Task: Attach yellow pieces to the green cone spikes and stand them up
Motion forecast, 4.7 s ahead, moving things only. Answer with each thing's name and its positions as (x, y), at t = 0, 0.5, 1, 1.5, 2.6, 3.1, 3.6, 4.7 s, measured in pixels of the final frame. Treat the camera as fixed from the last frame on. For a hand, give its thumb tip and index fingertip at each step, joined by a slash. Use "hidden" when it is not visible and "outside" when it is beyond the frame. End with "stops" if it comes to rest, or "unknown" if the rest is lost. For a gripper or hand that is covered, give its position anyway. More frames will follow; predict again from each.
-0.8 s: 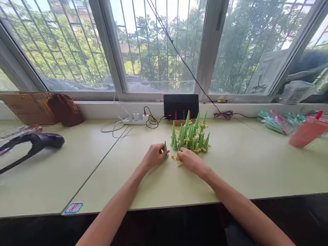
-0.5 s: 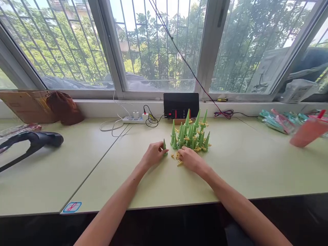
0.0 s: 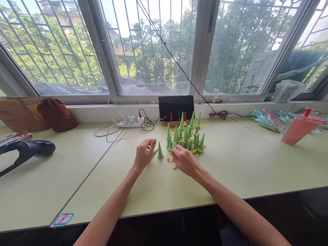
green cone spike: (169, 131) (169, 131) (168, 129) (168, 128) (166, 127) (161, 121) (155, 114) (153, 160)
green cone spike: (182, 121) (181, 123) (181, 124) (181, 122) (179, 118) (178, 112) (169, 113) (161, 155)
left hand: (155, 140)/(157, 143) (171, 131)/(166, 129) (174, 134)/(171, 134) (175, 130)/(172, 130) (170, 127)/(169, 126) unknown
right hand: (173, 154)/(172, 158) (178, 112)/(180, 110) (179, 119)/(179, 120) (179, 115)/(179, 116) (178, 109)/(177, 110) (176, 102)/(176, 104) (170, 99)/(165, 97) (161, 155)/(156, 146)

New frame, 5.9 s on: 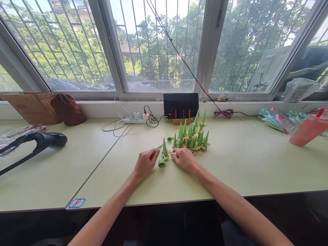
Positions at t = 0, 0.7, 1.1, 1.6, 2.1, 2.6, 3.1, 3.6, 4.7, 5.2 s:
small yellow piece: (172, 154) (172, 152) (169, 153) (168, 153) (170, 153) (170, 153) (169, 154) (168, 158) stops
left hand: (159, 151)/(157, 160) (161, 154)/(160, 157) (162, 156)/(162, 158) (164, 156)/(163, 159) (166, 158)/(163, 161) (167, 162)/(164, 157) (167, 162)/(164, 157) (169, 164)/(164, 156) stops
right hand: (173, 155)/(173, 155) (174, 152)/(175, 155) (169, 154)/(169, 156) (169, 154)/(166, 155) (170, 155)/(171, 156) (171, 155)/(173, 154) (169, 155)/(173, 156) (167, 159)/(171, 159) (168, 159)/(174, 165) (168, 160)/(172, 162)

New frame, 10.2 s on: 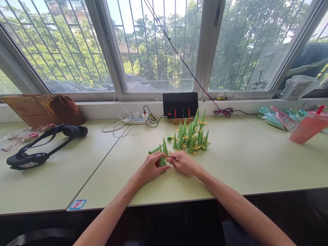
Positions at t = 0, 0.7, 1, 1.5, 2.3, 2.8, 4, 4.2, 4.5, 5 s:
green cone spike: (162, 159) (162, 159) (162, 158) (156, 152) (164, 139) stops
small yellow piece: (168, 159) (168, 159) (168, 158) (173, 148) hidden hidden (172, 153) (171, 154) (171, 154) (174, 152)
left hand: (170, 167)/(167, 160) (170, 167)/(168, 161) (170, 167)/(168, 160) (163, 157)/(162, 152) (169, 145)/(169, 143) (169, 148)/(167, 137) (168, 156)/(168, 159) (168, 156)/(168, 160) (168, 155)/(166, 162) (164, 150)/(161, 147)
right hand: (169, 159)/(173, 165) (169, 160)/(173, 165) (169, 159)/(174, 166) (173, 147)/(177, 157) (177, 143)/(183, 152) (179, 145)/(179, 150) (173, 154)/(175, 156) (172, 156)/(174, 158) (171, 156)/(172, 156) (174, 152)/(177, 155)

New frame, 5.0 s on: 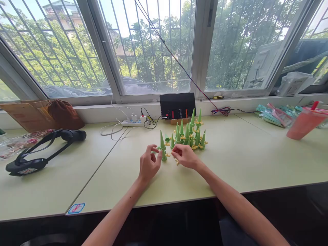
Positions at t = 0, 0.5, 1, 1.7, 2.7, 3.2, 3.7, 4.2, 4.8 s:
right hand: (172, 153)/(174, 156) (173, 154)/(175, 157) (173, 156)/(174, 158) (170, 159)/(172, 160) stops

